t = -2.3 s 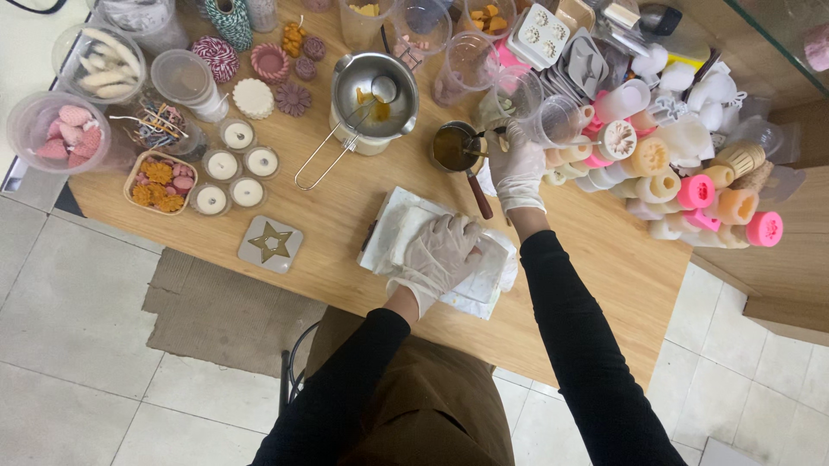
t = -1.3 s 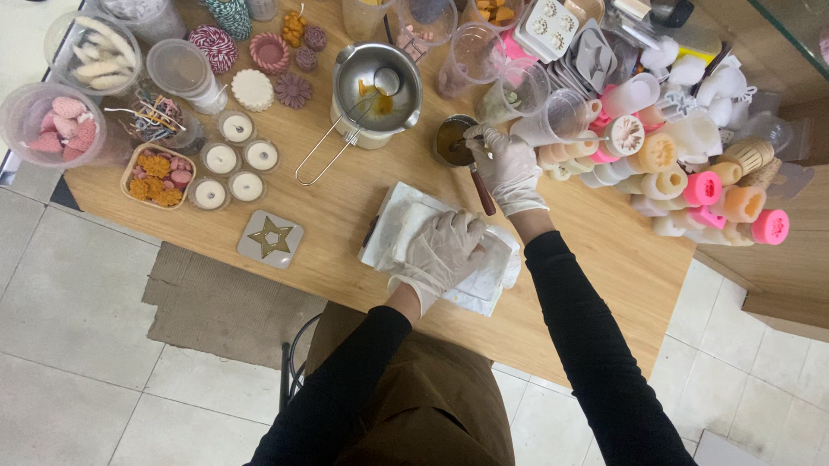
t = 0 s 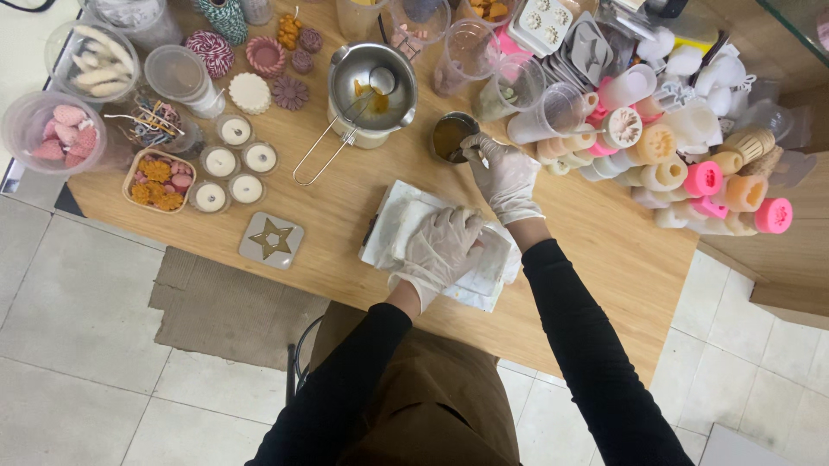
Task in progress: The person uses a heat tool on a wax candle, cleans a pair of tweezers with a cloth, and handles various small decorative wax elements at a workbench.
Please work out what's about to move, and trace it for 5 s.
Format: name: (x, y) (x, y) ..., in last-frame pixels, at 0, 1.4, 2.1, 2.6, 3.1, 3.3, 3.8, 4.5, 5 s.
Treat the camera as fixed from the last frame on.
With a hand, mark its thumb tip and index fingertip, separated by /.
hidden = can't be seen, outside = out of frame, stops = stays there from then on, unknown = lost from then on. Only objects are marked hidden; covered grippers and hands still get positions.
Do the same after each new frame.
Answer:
black tweezers: (474, 153) (490, 151) (486, 127) (481, 113) (481, 116) (477, 137) (489, 141) (494, 135) (479, 155)
right hand: (468, 151)/(470, 146) (485, 151)/(489, 147) (486, 128)/(494, 120) (480, 109)/(487, 102) (480, 116)/(486, 110) (476, 128)/(483, 123) (496, 130)/(499, 126) (486, 145)/(490, 141) (484, 142)/(488, 137)

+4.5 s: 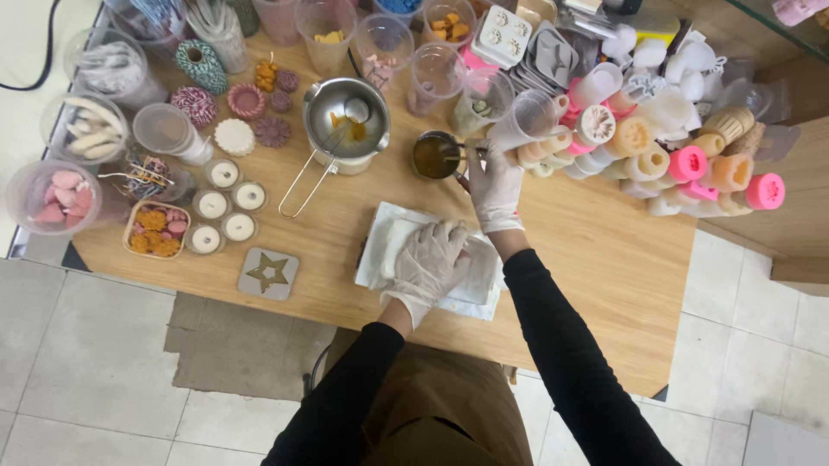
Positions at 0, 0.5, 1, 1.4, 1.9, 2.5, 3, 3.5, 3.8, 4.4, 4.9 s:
black tweezers: (471, 148) (479, 166) (506, 150) (592, 145) (596, 145) (596, 148) (652, 169) (779, 259) outside hidden outside
crumpled white wiping tissue: hidden hidden hidden hidden hidden hidden hidden (465, 240) (489, 244) (499, 276) (499, 285)
small metal piping nozzle: hidden hidden hidden (501, 155) (520, 169) (518, 171) (523, 179) stops
left hand: (467, 261)/(466, 231) (463, 258)/(464, 235) (464, 261)/(464, 236) (466, 262)/(469, 234) (465, 260)/(466, 237) (467, 260)/(467, 237) (467, 258)/(469, 236) (469, 254)/(471, 232) (481, 239)/(486, 218) (495, 282)/(495, 267) (486, 302)/(491, 282)
right hand: (465, 159)/(468, 154) (463, 156)/(466, 151) (459, 160)/(461, 156) (547, 157)/(551, 156) (535, 165)/(540, 163) (530, 170)/(534, 167) (583, 182)/(585, 181) (597, 238)/(595, 235) (562, 268)/(559, 263) (545, 332)/(550, 327) (570, 380)/(594, 398)

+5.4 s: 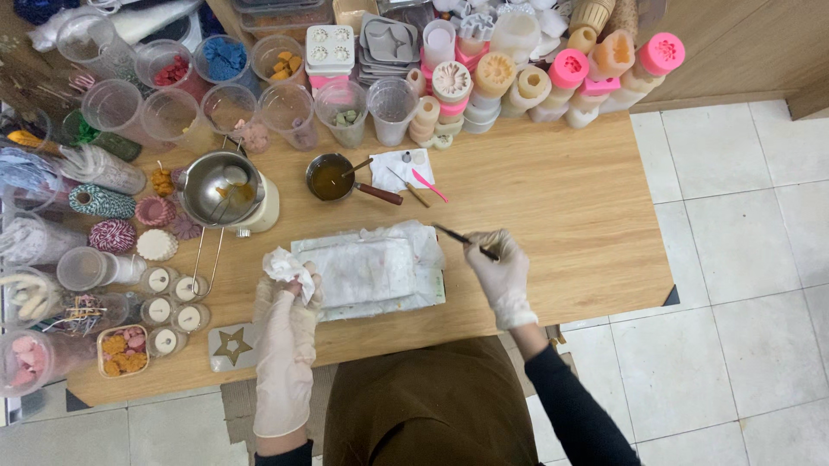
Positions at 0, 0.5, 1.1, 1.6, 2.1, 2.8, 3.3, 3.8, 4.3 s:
black tweezers: (465, 241) (435, 132) (441, 124) (441, 124) (444, 158) (483, 159) (489, 174) stops
crumpled white wiping tissue: (289, 271) (333, 296) (354, 296) (358, 298) (348, 303) (357, 305) (370, 285) (371, 290) (366, 300)
pink plastic sculpting tool: (430, 185) (430, 185) (412, 180) (430, 205) (454, 179) (496, 166) (484, 207) (479, 208) (466, 220)
left hand: (295, 284)/(287, 264) (336, 314)/(330, 289) (354, 313)/(348, 290) (359, 312)/(358, 294) (346, 318)/(344, 298) (350, 312)/(361, 298) (372, 295)/(370, 281) (371, 300)/(370, 286) (368, 307)/(366, 295)
right hand: (469, 247)/(473, 246) (447, 180)/(452, 179) (415, 186)/(429, 182) (439, 217)/(445, 209) (457, 190)/(462, 182) (494, 183)/(503, 173) (494, 208)/(498, 210) (487, 214)/(492, 218) (475, 221)/(471, 227)

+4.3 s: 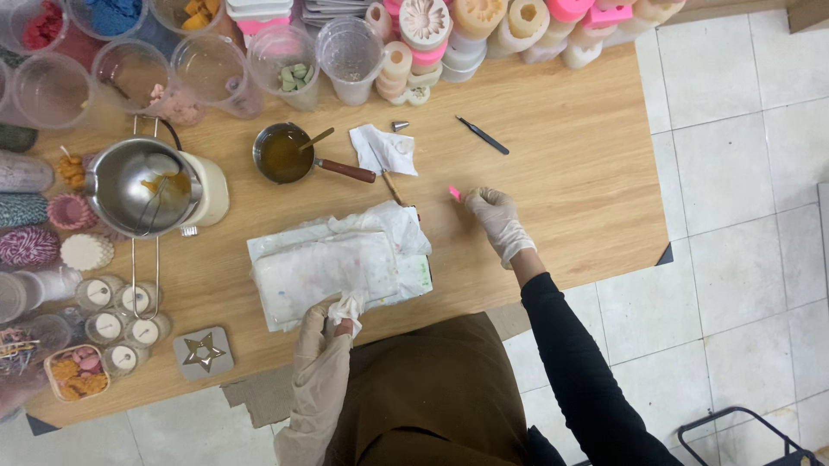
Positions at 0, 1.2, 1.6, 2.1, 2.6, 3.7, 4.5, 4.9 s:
black tweezers: (483, 135) (483, 135) (483, 135) (483, 135) (483, 135) (483, 135) (478, 124) (440, 132)
crumpled white wiping tissue: (345, 312) (333, 331) (336, 325) (331, 327) (334, 325) (342, 306) (355, 238) (358, 237)
pink plastic sculpting tool: (456, 194) (355, 152) (316, 153) (324, 152) (324, 151) (440, 106) (456, 167) (456, 167)
left hand: (348, 321)/(345, 304) (335, 339)/(337, 323) (338, 336)/(340, 319) (332, 337)/(333, 318) (335, 336)/(337, 318) (343, 318)/(343, 302) (353, 253)/(344, 231) (355, 250)/(346, 228)
right hand: (465, 194)/(462, 200) (367, 155)/(363, 151) (332, 150)/(328, 151) (333, 147)/(340, 145) (339, 153)/(341, 149) (440, 126)/(448, 125) (485, 136)/(491, 124) (448, 133)/(452, 133)

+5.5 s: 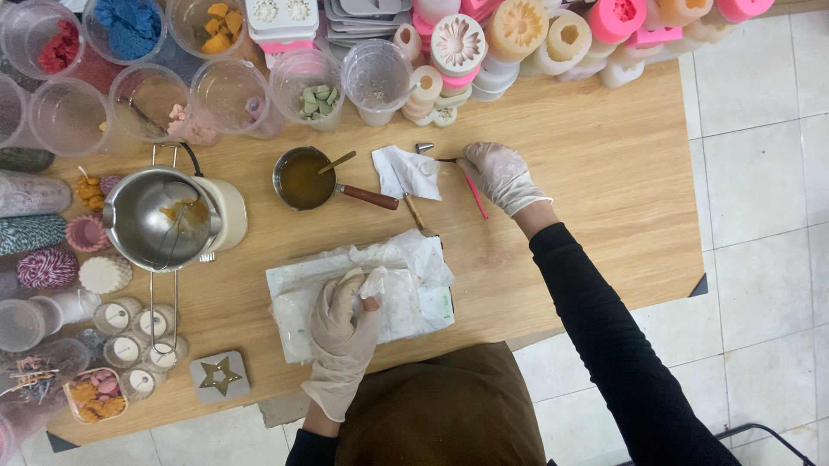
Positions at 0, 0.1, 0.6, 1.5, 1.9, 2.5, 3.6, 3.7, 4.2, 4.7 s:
black tweezers: (457, 160) (456, 155) (457, 133) (427, 135) (426, 140) (414, 171) (446, 181) (452, 177) (453, 181) (460, 171)
crumpled white wiping tissue: (373, 283) (374, 283) (372, 283) (372, 284) (374, 286) (377, 286) (377, 284) (376, 284) (331, 271) (333, 272)
left hand: (372, 298)/(363, 276) (372, 297)/(363, 277) (372, 296)/(362, 278) (369, 297)/(358, 279) (367, 299)/(358, 280) (367, 297)/(358, 278) (368, 298)/(358, 278) (368, 296)/(358, 279) (335, 289)/(326, 259) (325, 293)/(327, 263)
right hand: (462, 163)/(469, 159) (462, 159)/(469, 154) (469, 139)/(472, 134) (429, 137)/(443, 146) (445, 145)/(447, 149) (434, 172)/(442, 176) (453, 181)/(457, 179) (461, 177)/(465, 177) (464, 184)/(466, 179) (465, 172)/(467, 174)

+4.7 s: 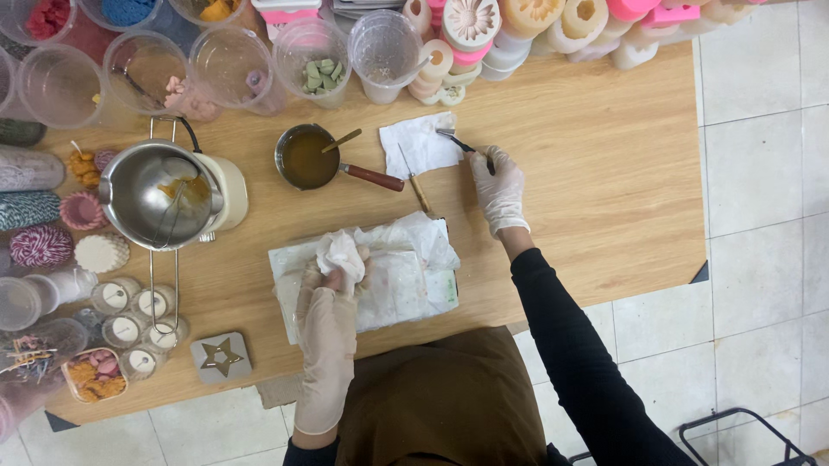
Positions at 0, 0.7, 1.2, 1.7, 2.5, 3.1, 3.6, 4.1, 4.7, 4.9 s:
black tweezers: (473, 151) (405, 283) (404, 343) (425, 374) (425, 370) (424, 364) (428, 363) (406, 388) (409, 395) (405, 397)
crumpled white wiping tissue: (341, 255) (366, 254) (359, 299) (308, 307) (329, 292) (318, 294) (329, 290) (342, 330) (347, 347) (352, 346)
small metal piping nozzle: (446, 132) (363, 264) (354, 320) hidden hidden hidden hidden hidden (341, 355) (347, 357)
left hand: (333, 275)/(335, 245) (337, 284)/(362, 243) (350, 318)/(363, 283) (304, 312)/(311, 288) (320, 293)/(328, 282) (320, 285)/(335, 297) (345, 300)/(357, 280) (307, 319)/(361, 291) (332, 373)/(354, 290) (338, 373)/(359, 287)
right hand: (474, 154)/(475, 157) (425, 294)/(417, 297) (426, 355)/(415, 350) (446, 390)/(436, 381) (445, 385)/(435, 380) (442, 380)/(434, 370) (446, 380)/(436, 366) (416, 397)/(445, 411) (422, 401)/(439, 406) (422, 403)/(441, 416)

